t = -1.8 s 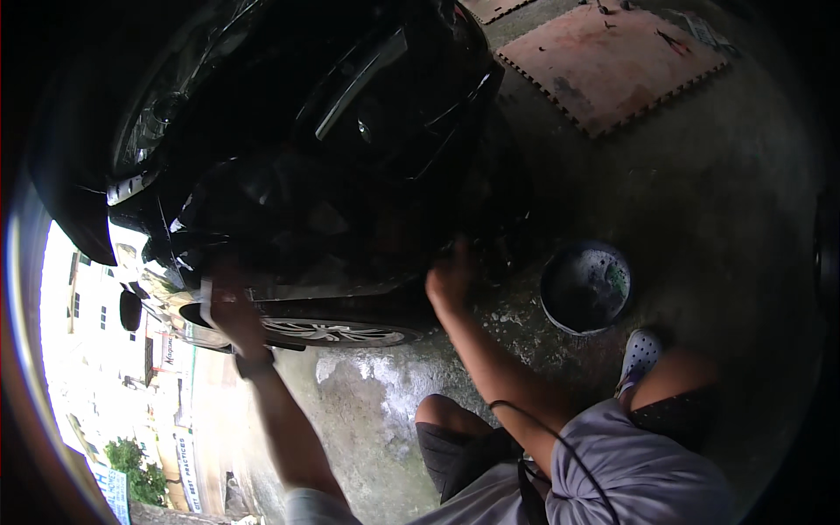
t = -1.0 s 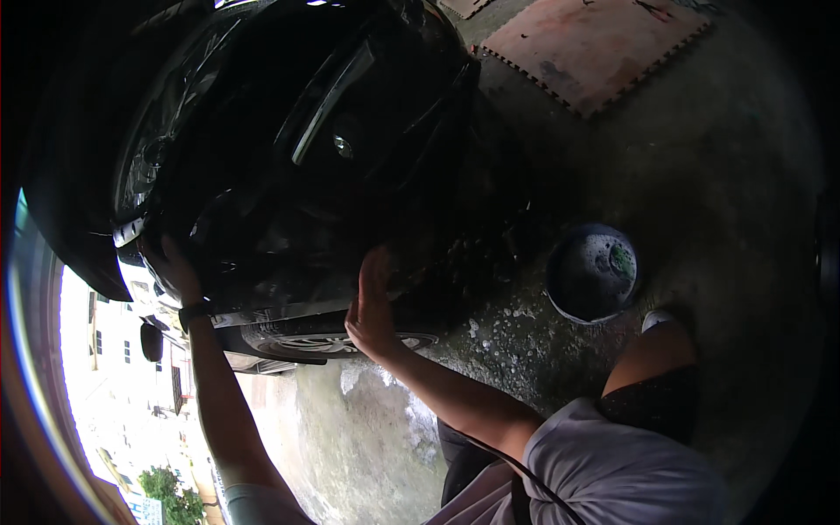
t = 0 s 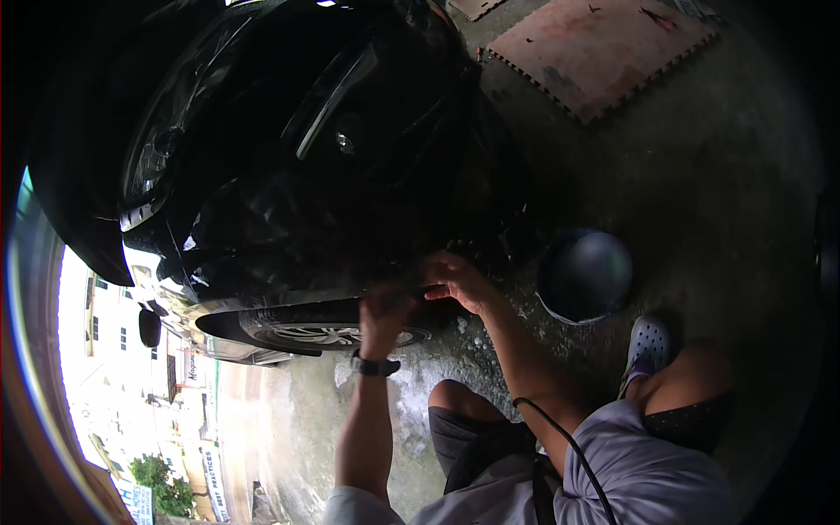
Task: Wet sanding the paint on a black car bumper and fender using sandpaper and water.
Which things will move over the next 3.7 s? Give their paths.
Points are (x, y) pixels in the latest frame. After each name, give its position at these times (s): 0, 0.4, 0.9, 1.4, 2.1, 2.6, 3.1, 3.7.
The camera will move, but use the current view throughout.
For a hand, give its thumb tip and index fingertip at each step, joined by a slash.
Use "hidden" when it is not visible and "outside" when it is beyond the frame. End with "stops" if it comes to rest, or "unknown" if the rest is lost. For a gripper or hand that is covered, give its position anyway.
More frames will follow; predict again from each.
dark gray sandpaper sheet: (417, 278) hidden hidden hidden (530, 214) (459, 291) (462, 305) (479, 305)
left hand: (397, 295)/(388, 283) (256, 220)/(231, 193) (292, 210)/(262, 181) (299, 220)/(279, 186) (364, 267)/(356, 244) (442, 293)/(442, 279) (438, 306)/(440, 298) (461, 310)/(467, 307)
right hand: (430, 264)/(427, 261) (496, 213)/(492, 213) (476, 80)/(474, 76) (598, 211)/(602, 205) (531, 218)/(533, 210) (469, 264)/(473, 267) (477, 265)/(479, 260) (477, 310)/(481, 290)

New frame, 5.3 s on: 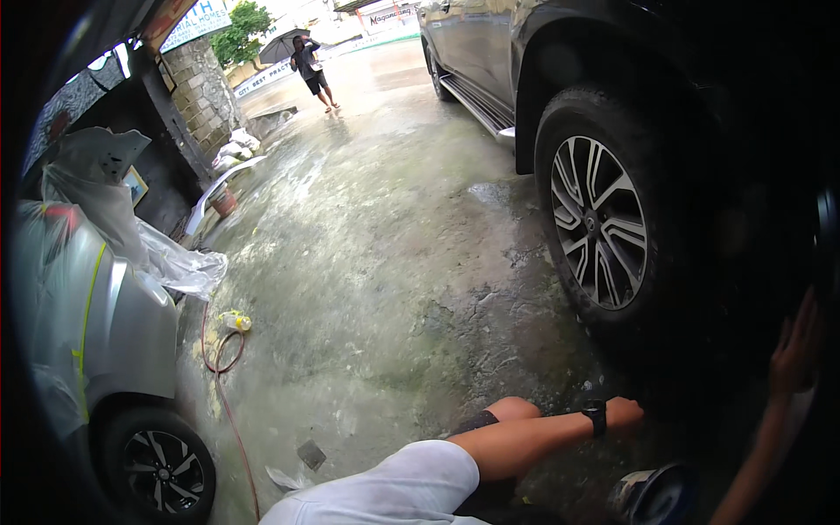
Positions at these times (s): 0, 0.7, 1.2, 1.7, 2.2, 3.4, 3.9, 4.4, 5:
dark gray sandpaper sheet: hidden (779, 363) (654, 448) (682, 474) (657, 510) (667, 486) hidden hidden (793, 321)
left hand: (629, 430)/(624, 423) (618, 435)/(628, 418) (652, 447)/(654, 436) (677, 464)/(682, 458) (661, 481)/(668, 474) (676, 462)/(687, 463) unknown
right hand: (796, 325)/(808, 299) (772, 360)/(796, 329) (671, 453)/(670, 442) (688, 487)/(694, 479) outside (665, 513)/(678, 501) (665, 506)/(675, 494) (656, 507)/(667, 494) (655, 501)/(666, 488)

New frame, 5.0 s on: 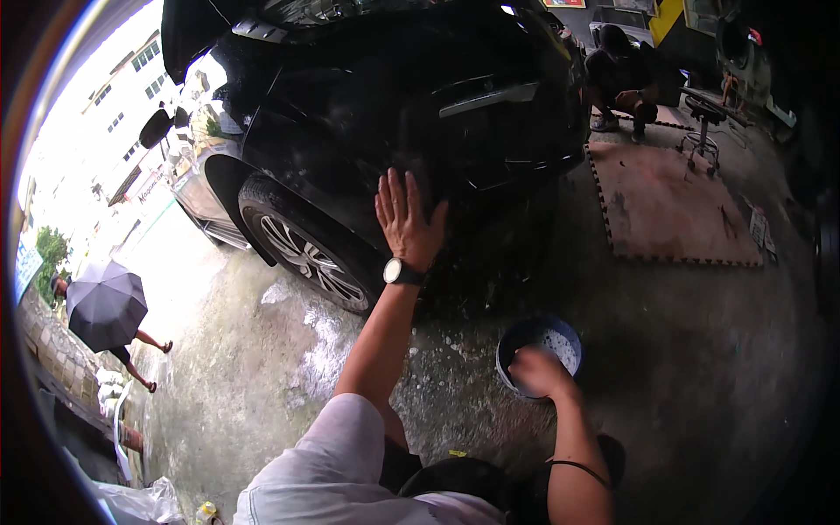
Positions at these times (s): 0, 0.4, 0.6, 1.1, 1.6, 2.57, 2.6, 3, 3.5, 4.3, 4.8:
dark gray sandpaper sheet: (412, 181) (407, 185) (411, 183) (415, 194) (449, 279) (491, 300) (493, 301) (507, 308) (366, 141) hidden hidden
left hand: (434, 200)/(406, 169) (419, 204)/(386, 186) (426, 201)/(396, 188) (406, 176)/(407, 151) (441, 248)/(446, 239) (543, 358)/(542, 353) (541, 359)/(538, 355) (490, 300)/(501, 286) (398, 158)/(371, 129) (439, 159)/(378, 133) (448, 171)/(389, 141)
right hand: (510, 365)/(518, 349) (502, 364)/(512, 347) (497, 363)/(508, 346) (504, 364)/(514, 348) (485, 357)/(496, 343) (576, 321)/(570, 321) (576, 321)/(570, 322) (573, 324)/(568, 326) (564, 326)/(561, 327) (536, 328)/(535, 329) (539, 333)/(536, 334)

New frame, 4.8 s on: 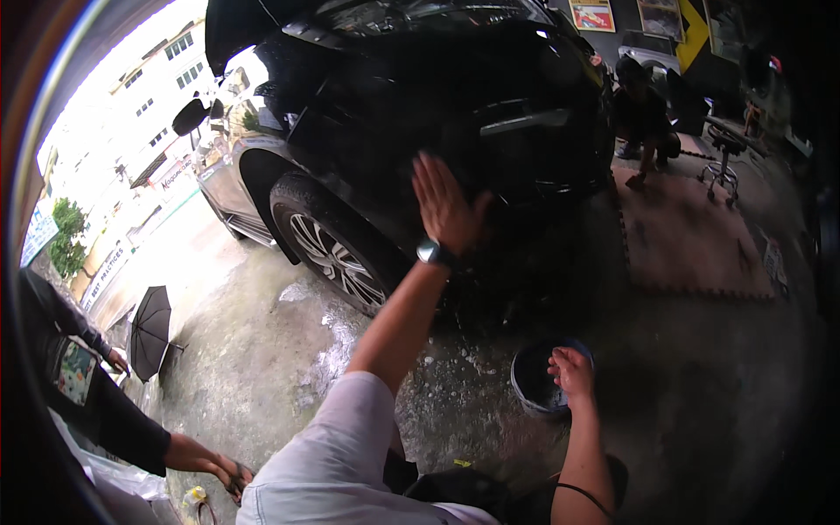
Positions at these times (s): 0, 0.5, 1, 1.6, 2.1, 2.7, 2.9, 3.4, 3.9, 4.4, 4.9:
dark gray sandpaper sheet: hidden hidden (443, 189) (446, 201) (447, 191) (462, 188) hidden hidden hidden hidden hidden
left hand: (484, 186)/(432, 153) (461, 149)/(397, 125) (490, 210)/(442, 173) (488, 234)/(458, 191) (493, 222)/(462, 180) (495, 216)/(461, 174) (480, 170)/(435, 124) (485, 175)/(444, 122) (485, 172)/(448, 119) (490, 175)/(458, 125) (493, 168)/(457, 119)
right hand: (555, 349)/(552, 350) (557, 353)/(555, 354) (563, 357)/(561, 358) (547, 359)/(551, 358) (544, 359)/(548, 357) (540, 362)/(544, 360) (526, 366)/(529, 361) (555, 358)/(554, 356) (564, 345)/(566, 339) (543, 350)/(544, 347) (546, 354)/(547, 350)

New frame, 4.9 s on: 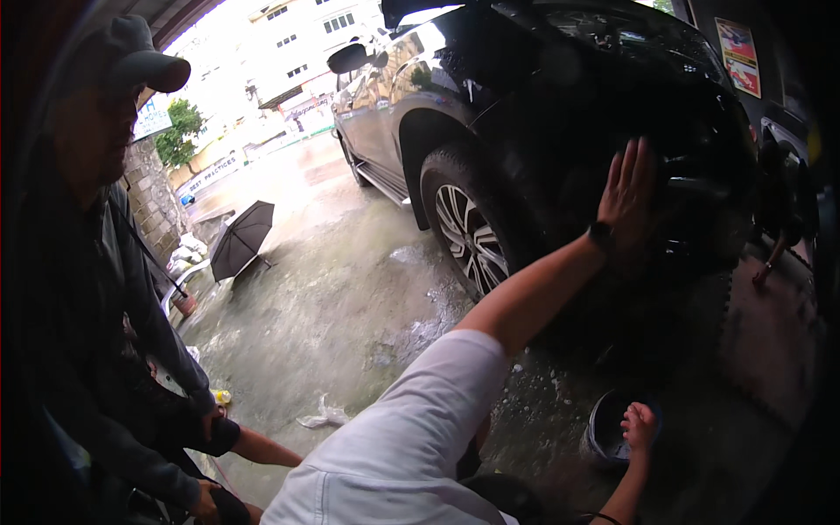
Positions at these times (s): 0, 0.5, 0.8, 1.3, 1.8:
left hand: (664, 216)/(648, 158) (645, 238)/(638, 185) (642, 268)/(637, 217) (644, 270)/(646, 227) (645, 207)/(638, 167)

